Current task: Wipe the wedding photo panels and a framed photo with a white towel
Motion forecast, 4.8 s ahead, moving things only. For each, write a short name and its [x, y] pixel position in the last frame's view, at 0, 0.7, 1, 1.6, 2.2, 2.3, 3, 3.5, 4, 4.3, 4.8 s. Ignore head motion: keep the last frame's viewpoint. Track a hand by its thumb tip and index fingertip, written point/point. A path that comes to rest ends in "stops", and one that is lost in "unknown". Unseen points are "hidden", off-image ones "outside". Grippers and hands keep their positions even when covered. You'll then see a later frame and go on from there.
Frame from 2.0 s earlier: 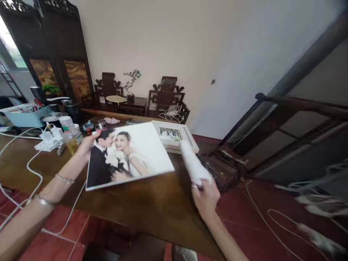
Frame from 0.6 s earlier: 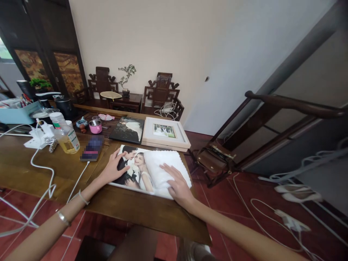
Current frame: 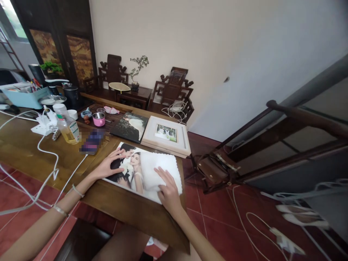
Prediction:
white towel: [161, 172] [161, 170] [160, 170] [153, 178] [154, 160] [152, 168] [154, 168] [153, 168] [147, 200] [154, 163] [141, 197]
right hand: [163, 189]/[158, 195] [162, 188]/[156, 191] [163, 187]/[155, 189] [149, 194]/[141, 188] [149, 169]/[144, 163] [148, 181]/[142, 176] [148, 179]/[143, 172] [150, 179]/[143, 173] [145, 225]/[136, 223] [148, 170]/[144, 164] [138, 222]/[129, 217]

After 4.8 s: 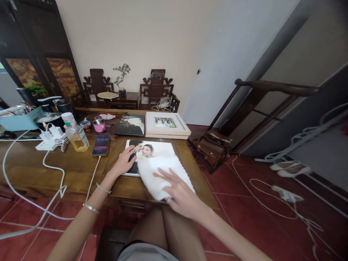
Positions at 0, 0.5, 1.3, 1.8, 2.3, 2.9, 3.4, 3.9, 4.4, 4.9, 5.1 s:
white towel: [165, 177] [168, 151] [169, 153] [167, 150] [163, 174] [153, 164] [164, 150] [166, 163] [139, 142] [175, 162] [172, 165]
right hand: [170, 198]/[160, 198] [166, 161]/[161, 157] [166, 164]/[161, 161] [164, 161]/[158, 158] [167, 194]/[157, 192] [153, 180]/[144, 177] [158, 161]/[152, 155] [168, 179]/[161, 178] [135, 145]/[132, 145] [177, 177]/[172, 179] [175, 183]/[168, 182]

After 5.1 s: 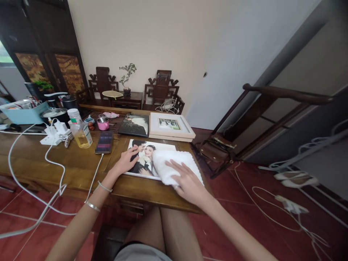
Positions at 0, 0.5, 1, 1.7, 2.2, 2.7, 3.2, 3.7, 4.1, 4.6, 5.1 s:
white towel: [176, 167] [173, 159] [169, 149] [172, 159] [171, 158] [170, 153] [176, 177] [169, 145] [173, 180] [165, 144] [165, 179]
right hand: [178, 185]/[170, 184] [179, 176]/[166, 173] [172, 160]/[162, 154] [182, 180]/[167, 176] [179, 172]/[166, 168] [175, 166]/[163, 162] [185, 199]/[168, 195] [173, 154]/[163, 151] [182, 201]/[165, 197] [164, 153]/[155, 149] [172, 200]/[154, 193]

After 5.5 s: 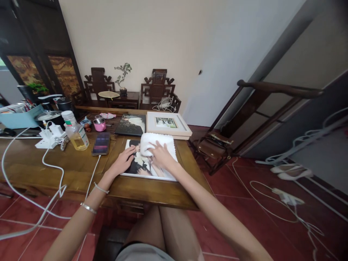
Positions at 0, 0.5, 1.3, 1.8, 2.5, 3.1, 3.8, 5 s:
white towel: [158, 146] [171, 159] [164, 154] [147, 143] [173, 168] [175, 167] [169, 152] [164, 162]
right hand: [154, 157]/[146, 151] [171, 172]/[159, 166] [168, 166]/[157, 162] [150, 152]/[141, 151] [183, 187]/[167, 184] [183, 187]/[167, 183] [169, 165]/[158, 159] [163, 178]/[155, 174]

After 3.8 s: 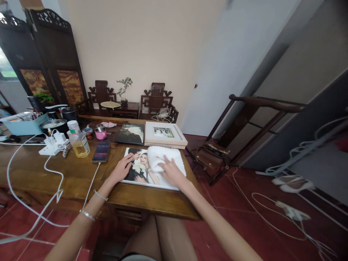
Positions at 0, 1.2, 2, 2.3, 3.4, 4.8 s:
white towel: [166, 160] [161, 169] [160, 170] [155, 155] [157, 174] [174, 146]
right hand: [165, 172]/[156, 167] [160, 185]/[152, 181] [158, 185]/[151, 182] [150, 166]/[144, 162] [161, 189]/[153, 189] [181, 162]/[171, 158]

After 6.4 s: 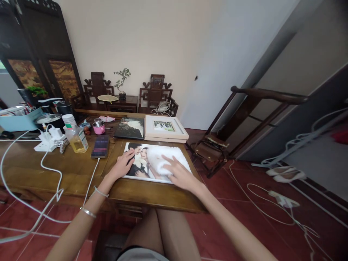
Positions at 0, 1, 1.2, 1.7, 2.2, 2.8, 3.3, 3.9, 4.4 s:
white towel: [168, 160] [163, 148] [163, 152] [160, 157] [158, 172] [155, 150] [167, 169] [142, 144] [172, 177]
right hand: [172, 175]/[160, 171] [164, 157]/[154, 153] [164, 164]/[154, 160] [157, 169]/[150, 165] [157, 190]/[147, 188] [148, 159]/[144, 155] [167, 184]/[159, 182] [139, 149]/[135, 147] [175, 196]/[170, 198]

